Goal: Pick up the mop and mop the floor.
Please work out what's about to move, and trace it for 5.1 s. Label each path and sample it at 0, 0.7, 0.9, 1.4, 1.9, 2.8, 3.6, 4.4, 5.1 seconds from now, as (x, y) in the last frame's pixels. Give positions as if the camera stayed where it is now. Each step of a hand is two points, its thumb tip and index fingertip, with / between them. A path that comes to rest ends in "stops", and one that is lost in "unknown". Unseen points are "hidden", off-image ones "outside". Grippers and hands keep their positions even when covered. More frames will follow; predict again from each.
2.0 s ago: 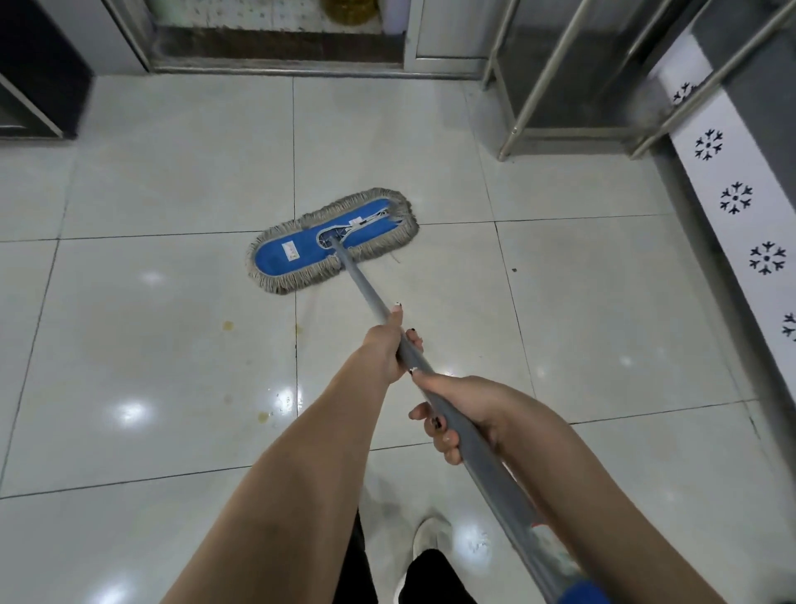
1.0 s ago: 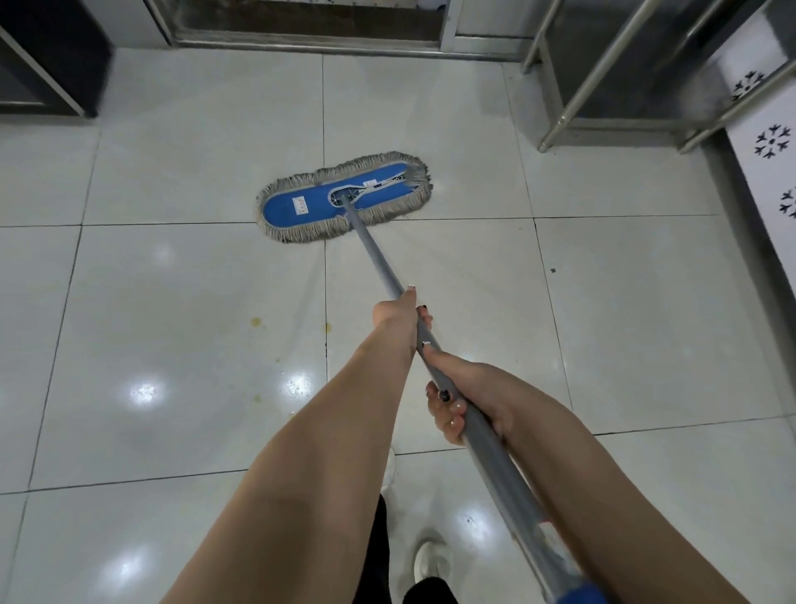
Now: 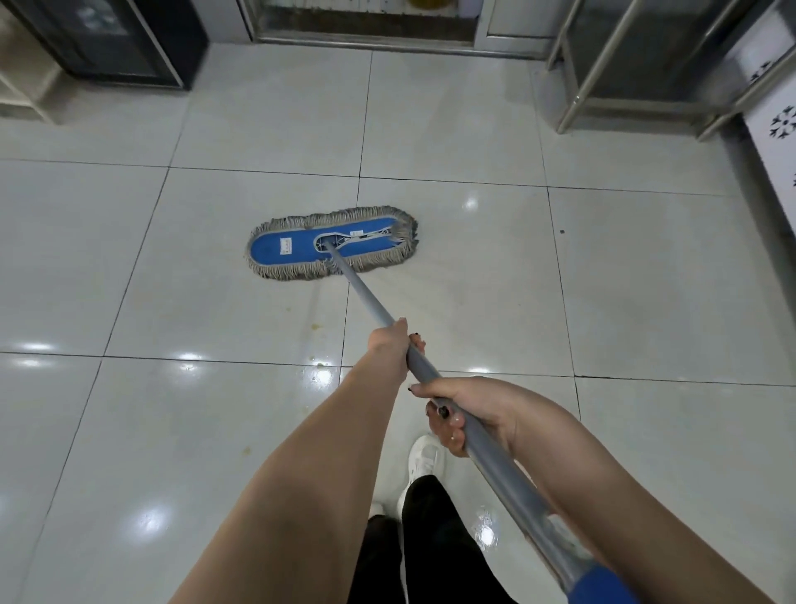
blue flat mop with grey handle: (379, 311) (388, 530) outside (412, 544) (352, 346) (475, 541) outside (517, 497) outside
left hand: (405, 322)/(408, 334) (425, 498)/(433, 529) (462, 551)/(475, 594) (447, 518)/(457, 535) (381, 350)/(384, 364) (495, 513)/(499, 534) outside (544, 490)/(537, 497) outside
right hand: (405, 395)/(437, 409) outside outside outside (388, 406)/(389, 453) outside outside outside outside

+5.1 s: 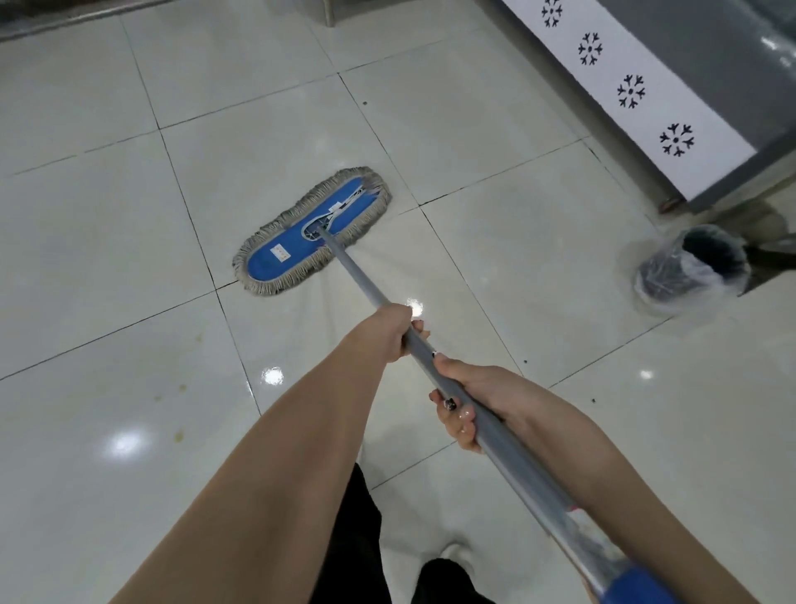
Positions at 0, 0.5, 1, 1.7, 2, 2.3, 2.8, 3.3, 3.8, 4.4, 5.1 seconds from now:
blue flat mop with grey handle: (376, 295) (505, 468) (423, 399) (327, 333) (349, 407) (405, 590) outside outside outside outside outside
left hand: (412, 316)/(414, 320) (530, 467)/(543, 482) (469, 405)/(469, 412) (378, 338)/(373, 347) (399, 400)/(399, 408) (441, 529)/(447, 555) outside outside (151, 541)/(138, 568) (50, 477)/(36, 499) outside
right hand: (423, 354)/(438, 402) (608, 599)/outside (501, 485)/(521, 587) (345, 406)/(363, 466) (384, 527)/(419, 596) outside outside outside outside outside outside

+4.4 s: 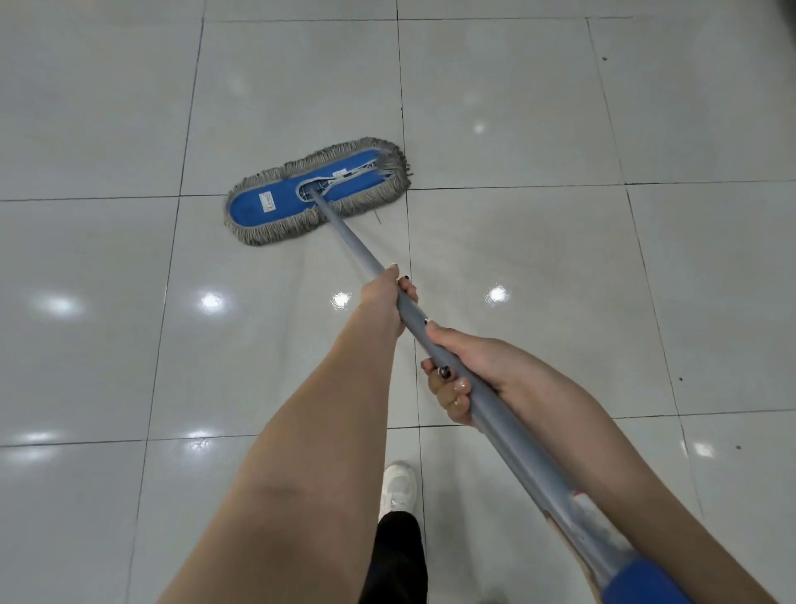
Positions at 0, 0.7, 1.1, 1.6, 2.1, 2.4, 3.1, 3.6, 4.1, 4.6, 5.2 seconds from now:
blue flat mop with grey handle: (371, 263) outside outside outside outside (512, 573) outside outside outside outside outside
left hand: (398, 269)/(399, 280) (554, 532)/(564, 561) outside outside (603, 597)/outside (528, 540)/(538, 554) outside outside outside outside outside
right hand: (419, 322)/(430, 367) outside outside outside outside outside outside unknown

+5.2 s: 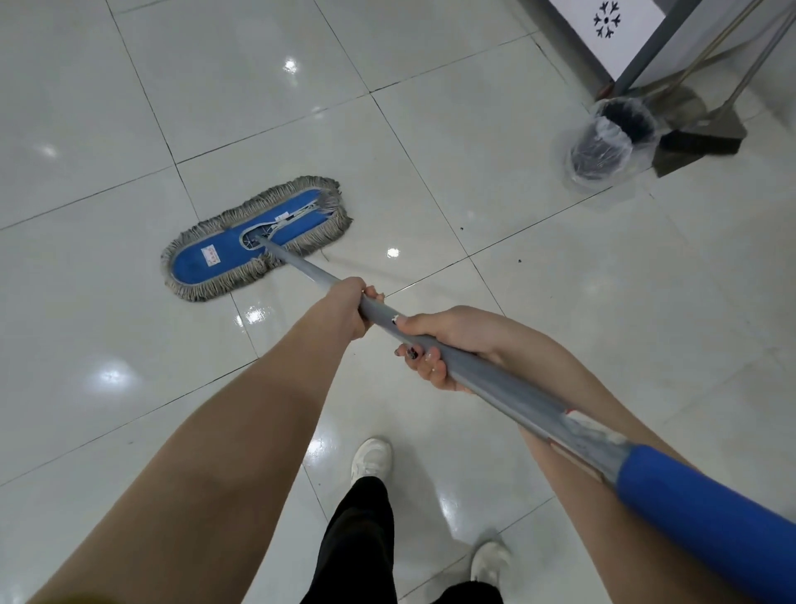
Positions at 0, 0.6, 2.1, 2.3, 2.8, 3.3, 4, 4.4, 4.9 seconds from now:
blue flat mop with grey handle: (323, 278) (621, 423) (552, 102) (576, 87) (774, 33) outside outside outside outside
left hand: (365, 296)/(365, 290) (610, 412)/(625, 415) (557, 136)/(565, 138) (582, 122)/(595, 126) (700, 67)/(693, 87) outside/(713, 1) outside outside outside
right hand: (387, 325)/(407, 350) (744, 524)/outside (607, 129)/(631, 143) (655, 106)/(683, 115) outside outside outside outside outside

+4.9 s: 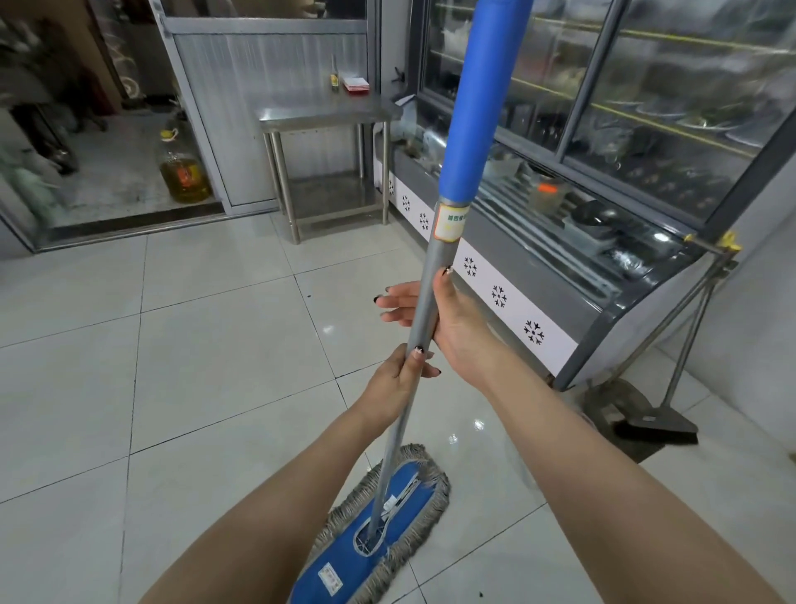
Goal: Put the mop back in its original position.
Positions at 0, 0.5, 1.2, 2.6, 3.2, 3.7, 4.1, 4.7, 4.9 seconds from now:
blue flat mop with grey handle: (422, 330) (466, 297) outside outside outside outside outside outside outside
left hand: (418, 344)/(430, 353) (459, 303)/(466, 334) outside outside outside outside outside outside outside
right hand: (430, 267)/(385, 297) (499, 194)/(463, 257) outside outside outside outside outside outside outside

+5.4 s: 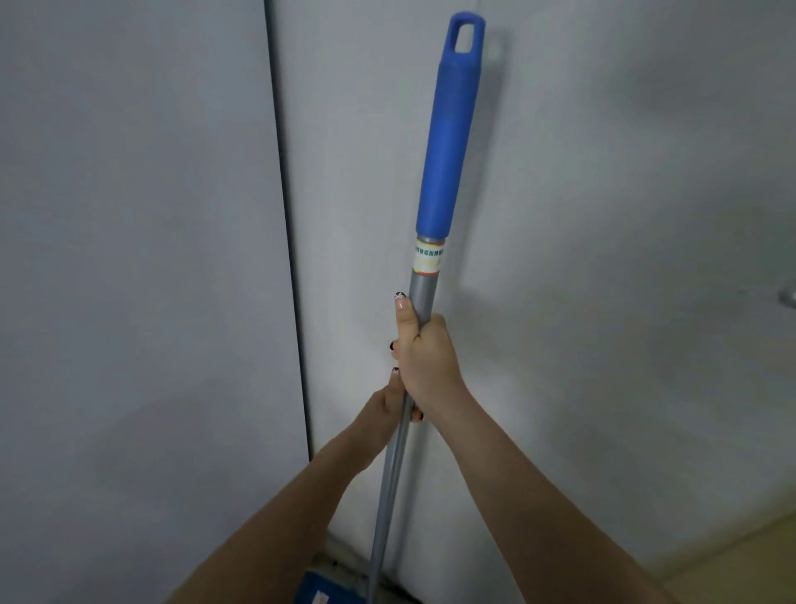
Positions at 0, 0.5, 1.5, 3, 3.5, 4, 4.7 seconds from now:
blue flat mop with grey handle: (410, 374) (367, 362) (328, 338) (330, 434) stops
left hand: (397, 386)/(409, 410) (355, 364)/(381, 379) (318, 340)/(327, 360) outside outside outside outside
right hand: (400, 291)/(405, 325) (346, 292)/(354, 312) (298, 288)/(318, 299) outside outside outside outside

